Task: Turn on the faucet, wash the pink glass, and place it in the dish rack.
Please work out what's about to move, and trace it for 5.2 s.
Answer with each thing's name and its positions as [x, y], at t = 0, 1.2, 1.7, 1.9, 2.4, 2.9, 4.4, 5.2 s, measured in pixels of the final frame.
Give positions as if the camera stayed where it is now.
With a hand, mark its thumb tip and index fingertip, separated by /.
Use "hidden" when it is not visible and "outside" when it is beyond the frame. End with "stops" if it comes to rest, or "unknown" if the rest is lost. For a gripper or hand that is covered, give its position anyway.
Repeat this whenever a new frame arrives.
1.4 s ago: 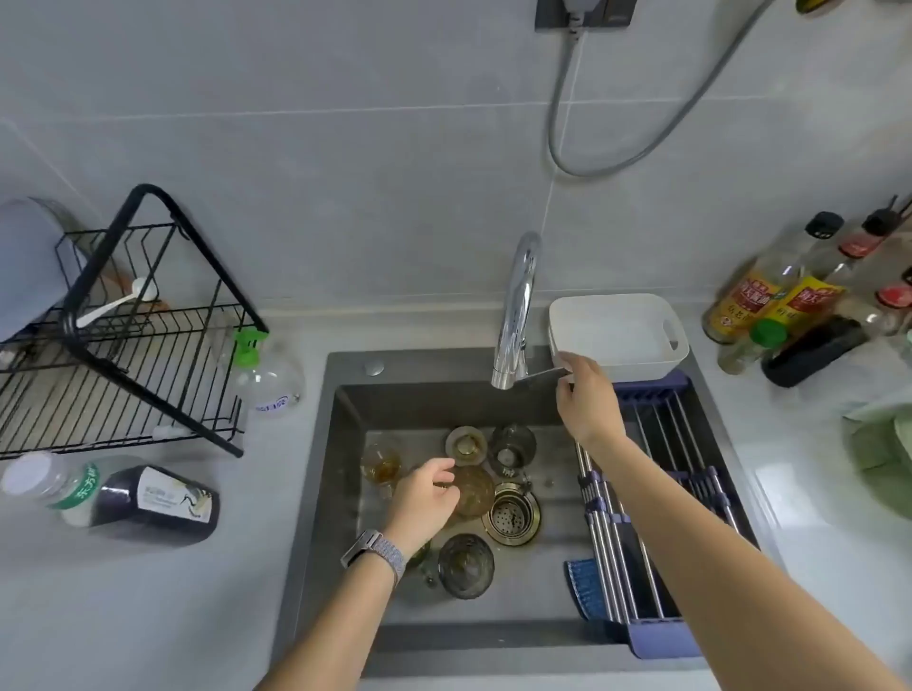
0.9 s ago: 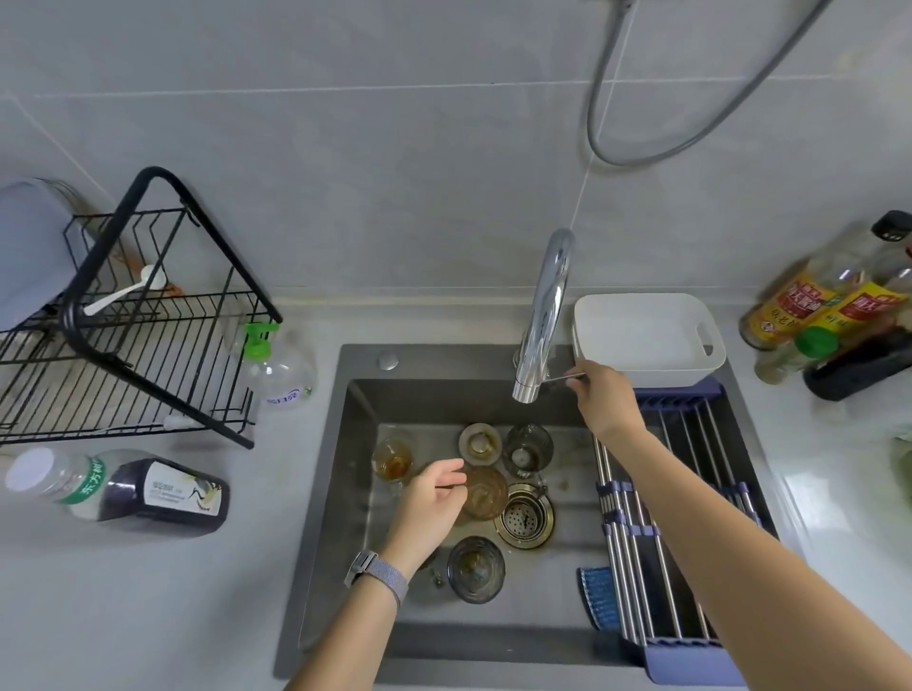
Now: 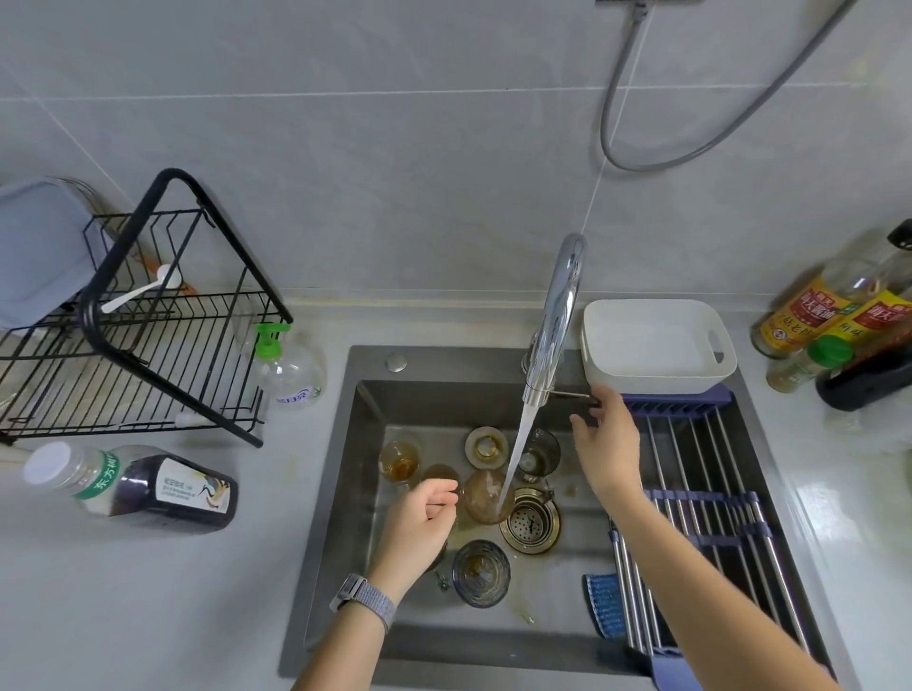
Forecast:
pink textured glass: [487, 497] [511, 497] [505, 518] [508, 514] [520, 486] [520, 495] [505, 461] [501, 477]
left hand: [449, 501]/[457, 479] [436, 534]/[447, 509] [514, 559]/[481, 466] [539, 567]/[517, 469] [546, 521]/[527, 470] [518, 437]/[530, 457] [476, 432]/[535, 454] [487, 431]/[516, 452]
right hand: [578, 416]/[592, 387] [531, 516]/[530, 515] [540, 540]/[532, 522] [538, 538]/[530, 529] [559, 464]/[511, 464] [547, 457]/[499, 462] [519, 454]/[515, 428] [479, 510]/[483, 495]

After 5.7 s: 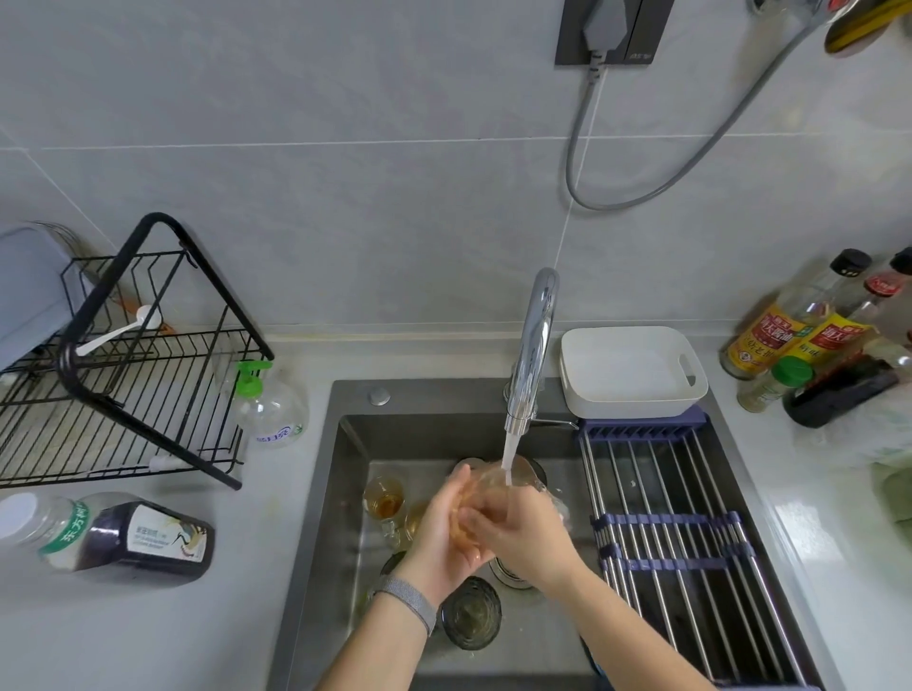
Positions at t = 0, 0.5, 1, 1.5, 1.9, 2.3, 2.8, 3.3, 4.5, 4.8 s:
left hand: [475, 468]/[504, 484] [473, 463]/[504, 482] [459, 460]/[497, 486] [455, 458]/[489, 480] [469, 461]/[495, 482] [470, 466]/[498, 483] [477, 463]/[510, 489] [485, 469]/[515, 499] [471, 481]/[507, 528] [471, 477]/[496, 508]
right hand: [461, 509]/[454, 521] [471, 485]/[485, 509] [473, 537]/[493, 536] [497, 522]/[498, 526] [471, 542]/[479, 534] [475, 510]/[482, 525] [488, 525]/[506, 534] [492, 552]/[500, 529] [485, 551]/[479, 515] [457, 530]/[460, 543]

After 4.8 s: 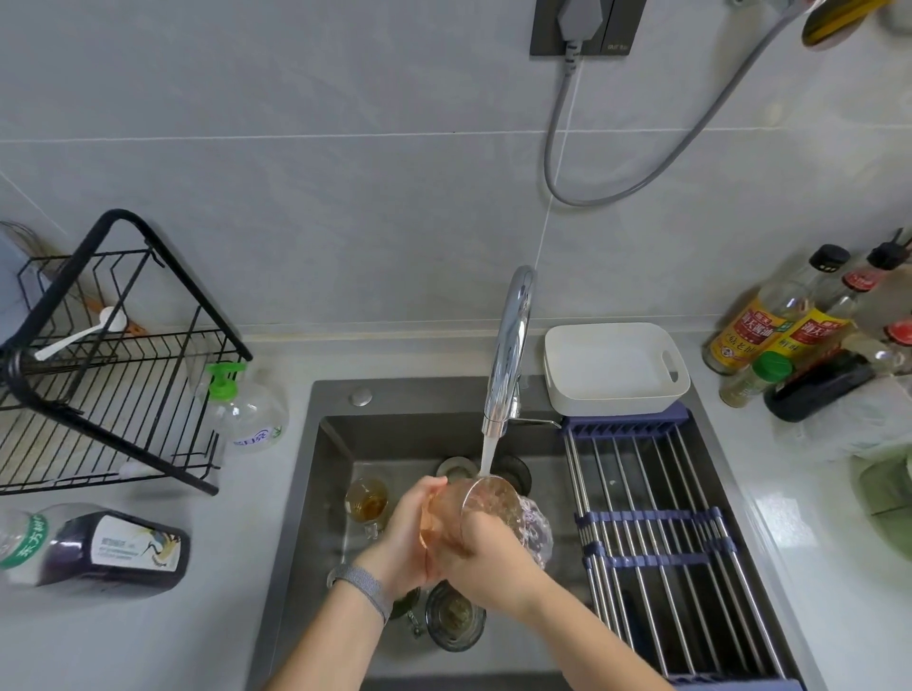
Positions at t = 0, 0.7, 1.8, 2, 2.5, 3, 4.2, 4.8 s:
pink textured glass: [470, 516] [454, 517] [451, 516] [478, 524] [486, 539] [481, 497] [473, 508] [466, 509]
left hand: [451, 479]/[477, 510] [441, 486]/[471, 531] [449, 493]/[477, 525] [466, 509]/[494, 542] [470, 495]/[457, 483] [443, 460]/[469, 468] [470, 475]/[462, 456] [498, 543]/[462, 472]
right hand: [436, 534]/[439, 548] [465, 519]/[479, 466] [457, 534]/[456, 497] [444, 546]/[462, 502] [521, 487]/[463, 504] [503, 457]/[493, 464] [507, 464]/[470, 474] [495, 474]/[455, 497]

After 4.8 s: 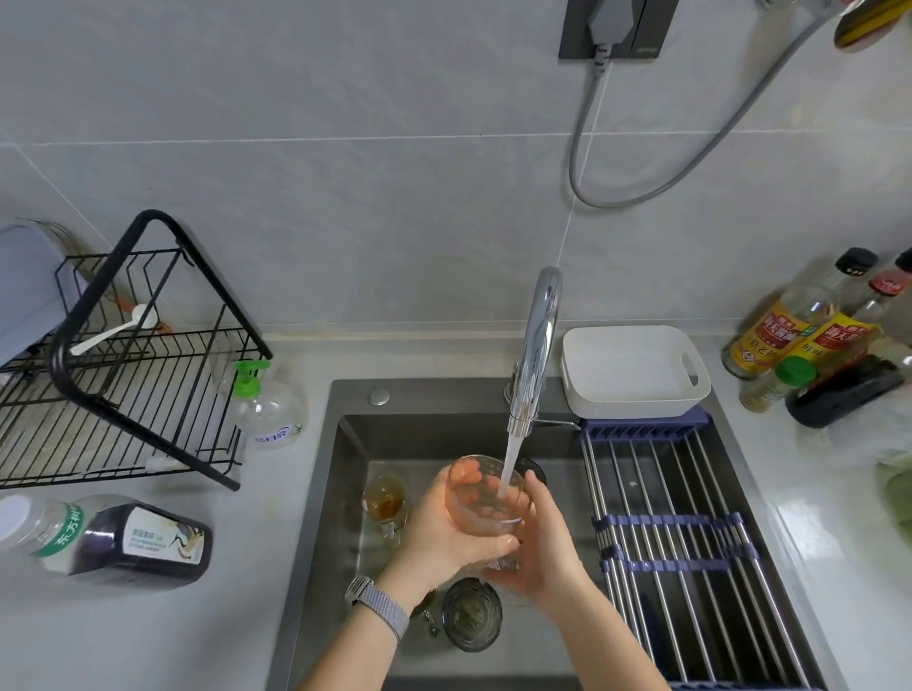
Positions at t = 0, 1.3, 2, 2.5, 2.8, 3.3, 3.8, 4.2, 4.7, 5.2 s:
pink textured glass: [487, 509] [474, 505] [479, 503] [497, 527] [517, 562] [541, 642] [548, 639] [554, 626] [569, 630] [547, 646]
left hand: [520, 543]/[483, 471] [506, 555]/[472, 473] [511, 551]/[473, 472] [535, 578]/[499, 494] [529, 619]/[511, 521] [456, 598]/[472, 580] [445, 592]/[460, 582] [445, 593]/[461, 583] [451, 593]/[467, 585] [524, 608]/[499, 545]
right hand: [516, 474]/[476, 496] [569, 426]/[565, 416] [576, 408]/[579, 386] [484, 580]/[488, 516] [499, 601]/[503, 536] outside/[526, 627] [549, 611]/[522, 611] [588, 584]/[521, 601] [576, 607]/[533, 601] [511, 666]/[542, 576]

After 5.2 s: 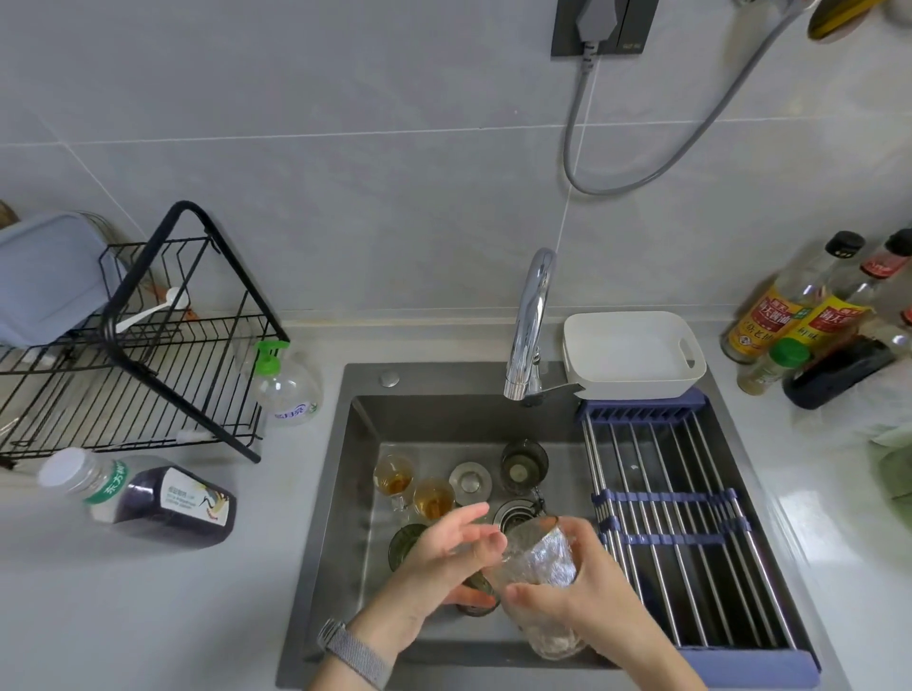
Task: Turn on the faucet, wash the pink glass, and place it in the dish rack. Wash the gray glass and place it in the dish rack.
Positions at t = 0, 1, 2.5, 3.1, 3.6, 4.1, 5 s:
pink textured glass: [539, 588] [498, 533] hidden hidden hidden hidden [207, 390]
left hand: [514, 544]/[497, 503] [466, 533]/[434, 461] unknown
right hand: [505, 602]/[536, 530] [471, 538]/[488, 480] unknown

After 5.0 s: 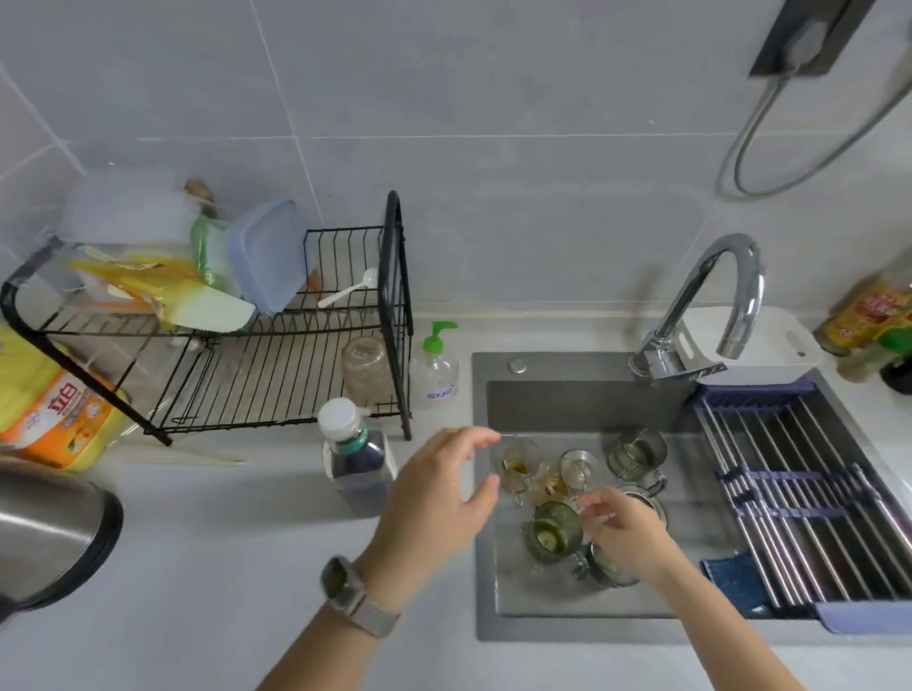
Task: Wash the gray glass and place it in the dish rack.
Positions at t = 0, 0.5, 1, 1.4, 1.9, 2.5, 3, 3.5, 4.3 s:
left hand: [497, 474]/[501, 432] [621, 516]/[613, 473] [679, 492]/[660, 466] [661, 478]/[652, 463] [629, 489]/[626, 477] [625, 480]/[622, 469] stops
right hand: [584, 521]/[574, 509] [659, 496]/[644, 487] [725, 453]/[708, 444] [726, 369]/[726, 344] [712, 374]/[703, 360] [714, 374]/[700, 368] [716, 376]/[701, 369] [717, 373]/[699, 370] [727, 403]/[749, 377]

